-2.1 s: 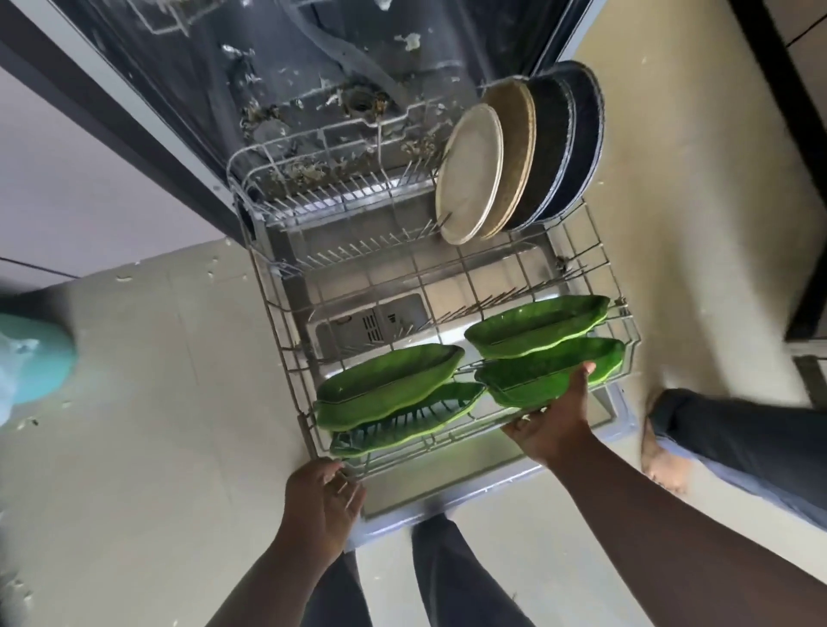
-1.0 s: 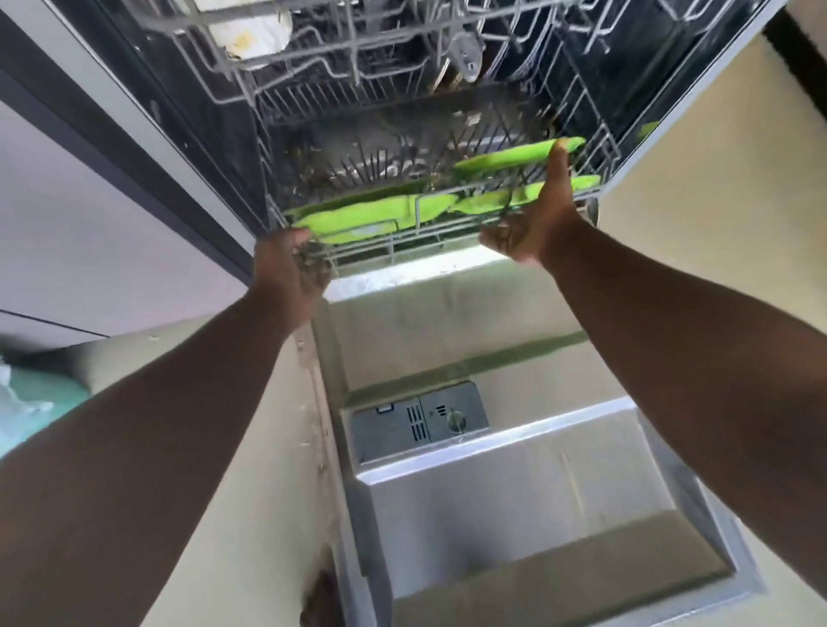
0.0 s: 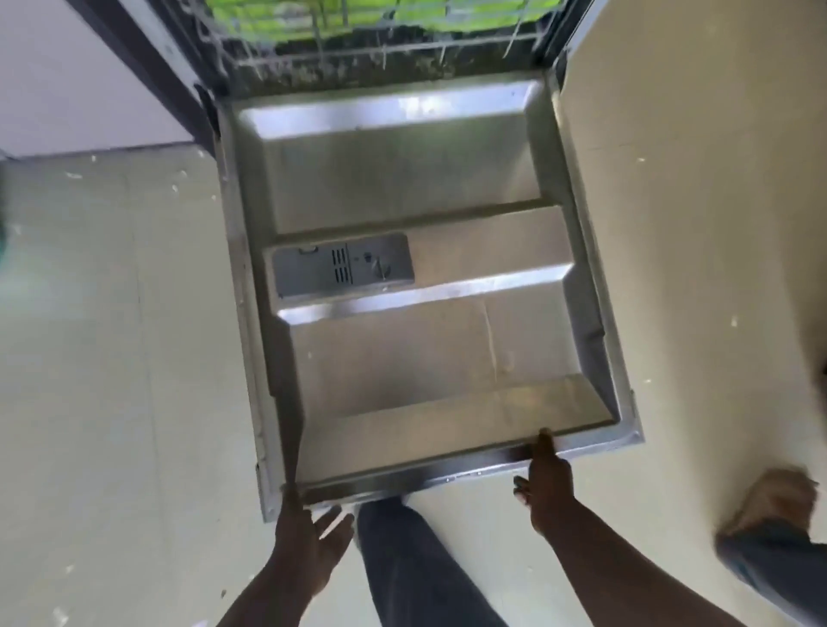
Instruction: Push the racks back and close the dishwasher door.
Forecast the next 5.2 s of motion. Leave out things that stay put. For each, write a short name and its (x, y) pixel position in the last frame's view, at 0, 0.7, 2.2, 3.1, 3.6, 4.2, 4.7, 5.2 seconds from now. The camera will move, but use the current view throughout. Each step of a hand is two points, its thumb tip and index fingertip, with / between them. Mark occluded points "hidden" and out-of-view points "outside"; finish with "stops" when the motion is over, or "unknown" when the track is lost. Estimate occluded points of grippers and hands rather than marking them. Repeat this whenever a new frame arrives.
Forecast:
left hand: (297, 478)/(324, 488) (242, 522)/(307, 502) unknown
right hand: (542, 430)/(524, 454) (625, 466)/(545, 460) unknown

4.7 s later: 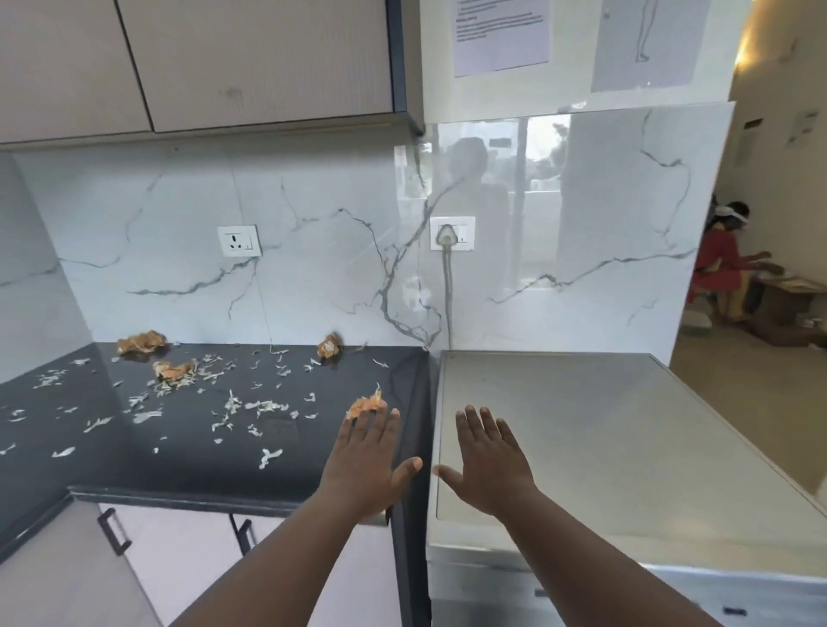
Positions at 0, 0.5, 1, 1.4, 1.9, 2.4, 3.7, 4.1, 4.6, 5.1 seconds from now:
left hand: (418, 459)/(395, 402) (390, 377)/(367, 383) (404, 302)/(394, 294) (422, 291)/(415, 279) (424, 314)/(418, 302) (453, 378)/(457, 350) (464, 581)/(458, 523) (455, 571)/(456, 520) (509, 529)/(472, 477) (509, 522)/(473, 471)
right hand: (434, 464)/(460, 406) (405, 370)/(422, 333) (407, 287)/(434, 264) (462, 265)/(461, 234) (461, 278)/(460, 248) (486, 420)/(510, 399) (572, 531)/(564, 488) stops

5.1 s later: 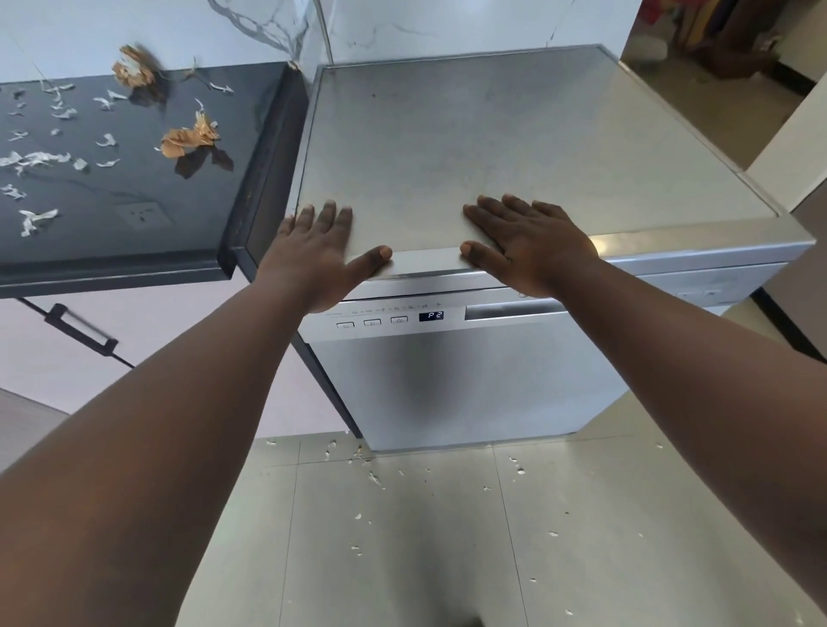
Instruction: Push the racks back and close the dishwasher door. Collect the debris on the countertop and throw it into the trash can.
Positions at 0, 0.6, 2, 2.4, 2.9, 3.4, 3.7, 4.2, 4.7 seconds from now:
flat orange onion peel: (189, 136) (189, 136) (189, 136) (174, 144) hidden hidden hidden hidden outside
onion peel with thin stalk: (133, 69) (133, 69) (133, 69) (133, 69) (133, 69) (146, 70) (99, 63) outside outside
left hand: (384, 251)/(344, 204) (372, 271)/(338, 230) outside/(25, 134) (43, 97)/(44, 87) (121, 70)/(102, 35) (127, 68)/(145, 59) (85, 65)/(95, 51) outside outside
right hand: (468, 243)/(468, 202) (471, 240)/(477, 210) (117, 138)/(161, 91) (143, 132)/(162, 135) (146, 128)/(145, 128) (141, 120)/(159, 135) (128, 105)/(157, 129) (102, 129)/(125, 136) outside

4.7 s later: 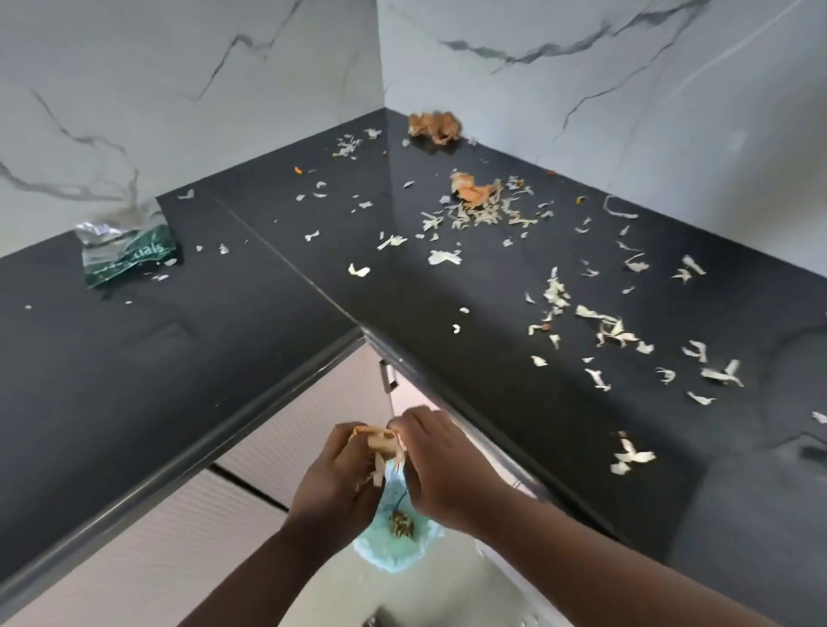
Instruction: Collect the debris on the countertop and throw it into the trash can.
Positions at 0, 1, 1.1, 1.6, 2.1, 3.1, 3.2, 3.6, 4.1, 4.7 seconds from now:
flat orange onion peel: (398, 445) (403, 512) (399, 520) stops
onion peel with thin stalk: (380, 447) (385, 510) (387, 518) stops
green and clear plastic bag: (125, 242) (125, 242) (125, 242) (125, 242) (125, 242) (125, 242) (125, 242) (125, 242) (151, 252) (159, 243)
left hand: (378, 474)/(387, 442) (381, 521)/(373, 486) (379, 526)/(369, 489) (379, 519)/(360, 495) (310, 401)/(309, 361) (183, 285)/(147, 252) (179, 276)/(141, 246) (166, 253)/(133, 232) (101, 241)/(61, 253) (123, 250)/(120, 247)
right hand: (400, 465)/(391, 429) (384, 509)/(405, 484) (400, 519)/(417, 495) (393, 524)/(399, 489) (310, 395)/(301, 341) (240, 316)/(222, 257) (253, 306)/(236, 253) (258, 286)/(246, 244) (158, 243)/(165, 211) (152, 242)/(167, 217)

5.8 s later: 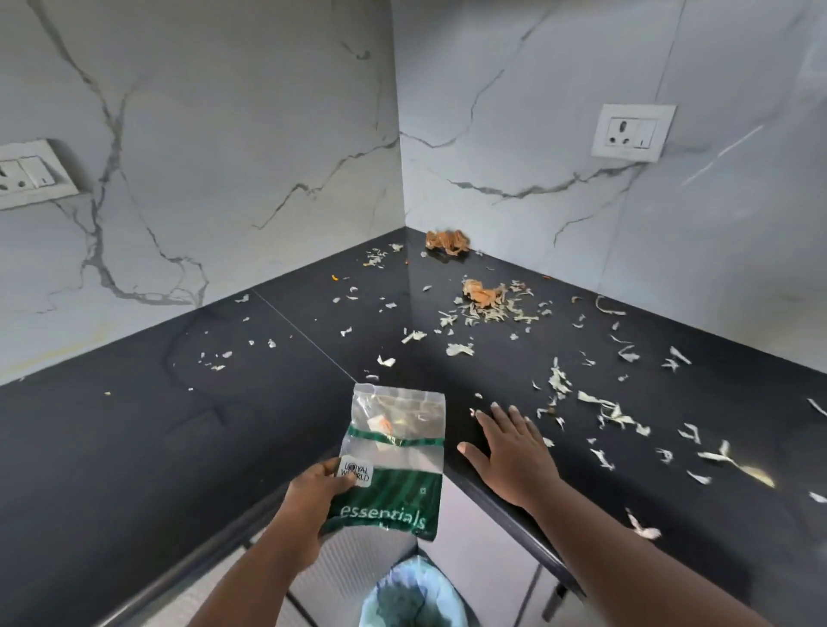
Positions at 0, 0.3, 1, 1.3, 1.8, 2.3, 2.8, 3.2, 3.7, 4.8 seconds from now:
green and clear plastic bag: (392, 459) (397, 514) (409, 607) (407, 604) (407, 611) (407, 611) hidden hidden hidden hidden
large orange onion peel: (482, 293) (482, 293) (482, 293) (482, 293) (482, 293) (482, 293) (482, 293) (482, 293) (470, 283) (448, 269)
crumpled brown onion peel: (447, 242) (447, 242) (447, 242) (447, 242) (447, 242) (447, 242) (447, 242) (447, 242) (447, 242) (419, 241)
left hand: (353, 487)/(357, 469) (368, 565)/(372, 545) outside/(394, 625) (398, 622)/(395, 626) outside (435, 418)/(435, 420) (435, 366)/(424, 367) (403, 283)/(398, 266) (449, 245)/(444, 218) (413, 252)/(417, 244)
right hand: (461, 442)/(477, 406) (468, 439)/(481, 403) (439, 413)/(459, 377) (441, 411)/(459, 374) (438, 415)/(457, 380) (438, 415)/(457, 380) (455, 357)/(465, 370) (469, 295)/(464, 270) (470, 278)/(464, 279) (454, 259)/(452, 261)

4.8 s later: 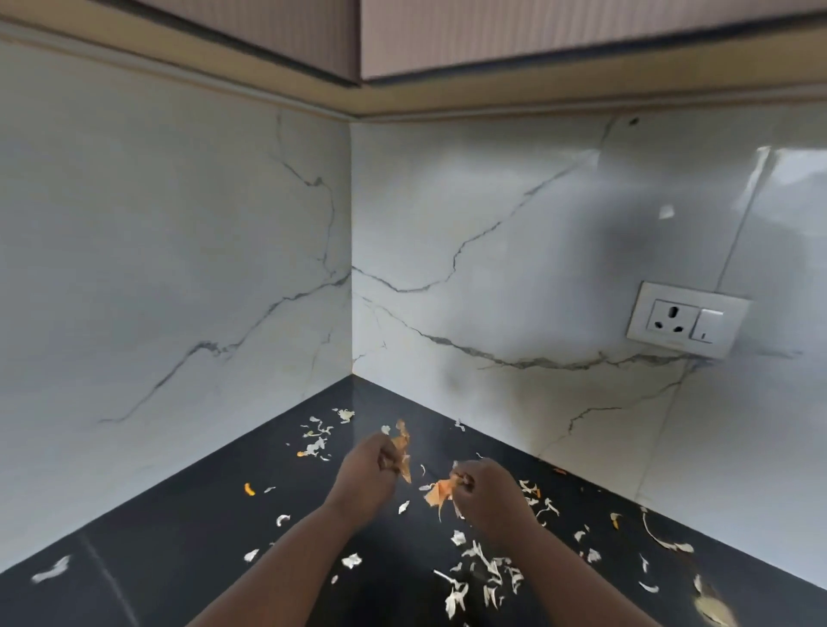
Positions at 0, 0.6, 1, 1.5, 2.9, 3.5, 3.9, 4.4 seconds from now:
large orange onion peel: (442, 491) (506, 610) outside outside hidden hidden hidden hidden
crumpled brown onion peel: (399, 452) outside outside outside hidden hidden hidden hidden
left hand: (390, 475)/(399, 466) outside outside unknown
right hand: (458, 484)/(450, 481) outside outside outside unknown

